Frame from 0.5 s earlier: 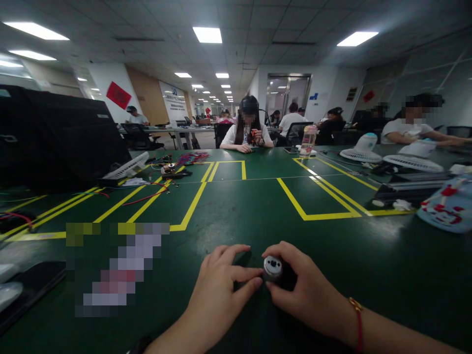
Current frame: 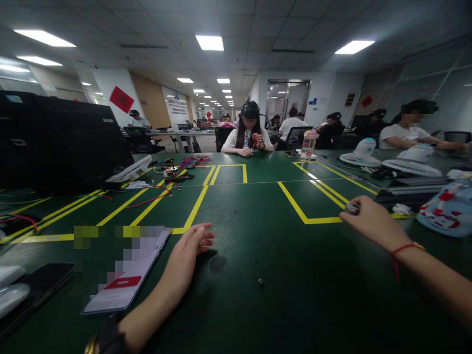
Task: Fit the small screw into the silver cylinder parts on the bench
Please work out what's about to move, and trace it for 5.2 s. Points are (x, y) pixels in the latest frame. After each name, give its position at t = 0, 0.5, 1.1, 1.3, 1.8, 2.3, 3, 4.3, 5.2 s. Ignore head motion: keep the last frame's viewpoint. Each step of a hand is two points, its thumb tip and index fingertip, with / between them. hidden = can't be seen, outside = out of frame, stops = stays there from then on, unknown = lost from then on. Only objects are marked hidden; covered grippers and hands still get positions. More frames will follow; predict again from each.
silver metal cylinder: (352, 208) (358, 212) (365, 217) (368, 218) (368, 218) (368, 218) (368, 219) (268, 275) (277, 274)
small dark screw: (260, 282) (260, 282) hidden hidden hidden hidden hidden (265, 267) (265, 281)
left hand: (204, 227)/(212, 225) (207, 230)/(217, 232) (209, 231)/(219, 232) (209, 232)/(218, 232) (209, 233)/(218, 233) (209, 232)/(219, 233) (209, 232)/(219, 234) (261, 262)/(267, 265) (262, 280)/(264, 281)
right hand: (339, 211)/(347, 208) (329, 218)/(339, 204) (348, 203)/(348, 205) (370, 206)/(373, 210) (373, 205)/(376, 208) (373, 206)/(377, 208) (368, 209)/(374, 205) (268, 294)/(268, 273) (280, 288)/(271, 269)

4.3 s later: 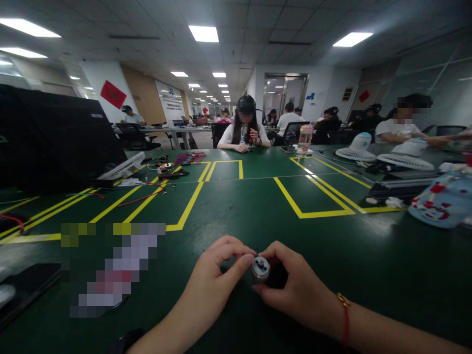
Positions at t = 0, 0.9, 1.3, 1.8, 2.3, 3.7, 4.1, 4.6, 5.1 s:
silver metal cylinder: (260, 270) (268, 268) (287, 239) (323, 224) (357, 210) (358, 210) (358, 209) (358, 210) (272, 261)
small dark screw: (257, 263) (258, 276) (256, 279) (256, 279) hidden hidden hidden hidden hidden
left hand: (253, 257)/(259, 260) (255, 275)/(257, 276) (234, 250)/(239, 248) (211, 233)/(214, 237) (211, 234)/(215, 239) (212, 235)/(217, 241) stops
right hand: (260, 288)/(260, 268) (272, 282)/(264, 264) (287, 244)/(286, 231) (335, 205)/(350, 195) (299, 220)/(294, 219) (363, 199)/(358, 198) (363, 199)/(357, 197) (358, 202)/(363, 196) (280, 261)/(275, 245)

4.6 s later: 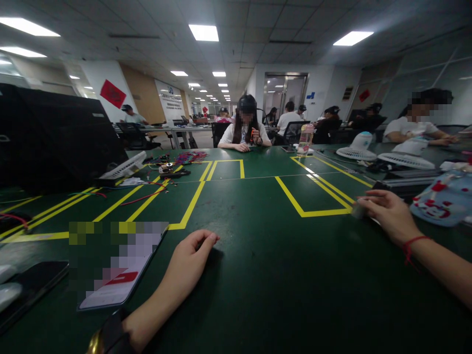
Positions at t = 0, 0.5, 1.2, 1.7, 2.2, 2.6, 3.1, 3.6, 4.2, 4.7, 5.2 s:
silver metal cylinder: (359, 208) (275, 258) (264, 263) (281, 246) (366, 203) (365, 209) (365, 209) (365, 209) (286, 252) (263, 264) (271, 265)
small dark screw: hidden hidden hidden (257, 272) (256, 272) hidden hidden hidden hidden (260, 258) (258, 272)
left hand: (216, 234)/(219, 240) (217, 235)/(219, 243) (260, 244)/(264, 249) (257, 274)/(261, 265) (203, 233)/(209, 235) (208, 238)/(212, 241) (210, 238)/(214, 244) (211, 238)/(214, 245) (214, 241)/(215, 247) (257, 260)/(264, 253) (257, 276)/(260, 270)
right hand: (360, 200)/(364, 195) (283, 258)/(278, 243) (263, 283)/(258, 254) (280, 254)/(279, 234) (348, 200)/(374, 191) (264, 268)/(259, 271) (370, 198)/(369, 201) (368, 197)/(372, 202) (294, 260)/(287, 236) (265, 284)/(265, 242) (274, 286)/(265, 255)

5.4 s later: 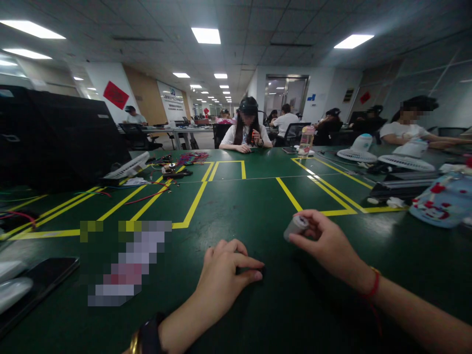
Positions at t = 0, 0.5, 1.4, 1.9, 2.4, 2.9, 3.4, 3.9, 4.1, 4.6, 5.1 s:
silver metal cylinder: (296, 227) (326, 220) (366, 210) (367, 208) (370, 206) (266, 259) (268, 264) (277, 258) (287, 240) (368, 203) (367, 207)
left hand: (262, 276)/(266, 264) (211, 220)/(214, 222) (214, 225)/(217, 227) (216, 225)/(219, 228) (216, 226)/(219, 229) (221, 229)/(224, 232) (267, 255)/(274, 258) (264, 276)/(267, 274) (255, 256)/(259, 250) (220, 228)/(224, 230) (219, 229)/(224, 232)

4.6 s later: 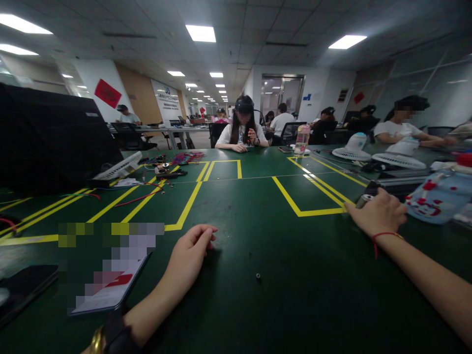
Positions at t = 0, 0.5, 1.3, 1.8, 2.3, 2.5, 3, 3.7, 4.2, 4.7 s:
silver metal cylinder: (363, 202) (362, 205) (363, 206) (364, 203) (257, 263) (259, 265) (270, 263) (357, 203) stops
small dark screw: (258, 276) (258, 276) (258, 276) (258, 276) (258, 276) (258, 276) (258, 266) (257, 277) hidden hidden
left hand: (214, 229)/(218, 231) (213, 231)/(218, 234) (217, 231)/(221, 235) (217, 233)/(222, 236) (221, 235)/(225, 240) (241, 247)/(250, 239) (257, 267)/(260, 263) (210, 226)/(213, 228) (216, 231)/(219, 238) (219, 234)/(220, 241)
right hand: (350, 199)/(374, 187) (282, 233)/(278, 234) (368, 195)/(369, 196) (356, 203)/(365, 197) (264, 283)/(256, 265) (265, 286)/(263, 244) (273, 277)/(265, 256) (349, 202)/(359, 195) (266, 257)/(264, 259) (361, 197)/(366, 201)

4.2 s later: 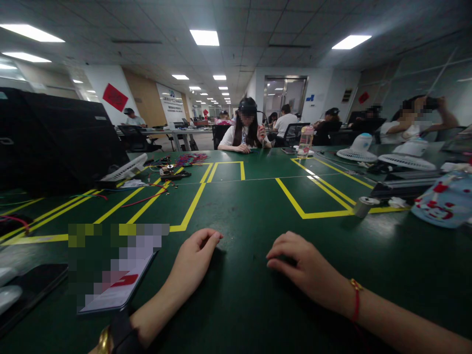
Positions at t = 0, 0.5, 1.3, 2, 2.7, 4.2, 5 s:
silver metal cylinder: (362, 206) (362, 206) (361, 207) (263, 271) (278, 265) (370, 206) (368, 208)
small dark screw: hidden hidden hidden (263, 265) (265, 276) hidden hidden
left hand: (220, 232)/(223, 239) (223, 235)/(224, 243) (224, 236)/(225, 245) (236, 242)/(241, 242) (264, 277)/(268, 275) (217, 232)/(220, 234) (218, 233)/(221, 235)
right hand: (271, 260)/(269, 261) (368, 199)/(373, 202) (361, 202)/(369, 199) (269, 293)/(262, 262) (278, 277)/(274, 256) (378, 196)/(382, 198) (372, 198)/(373, 198)

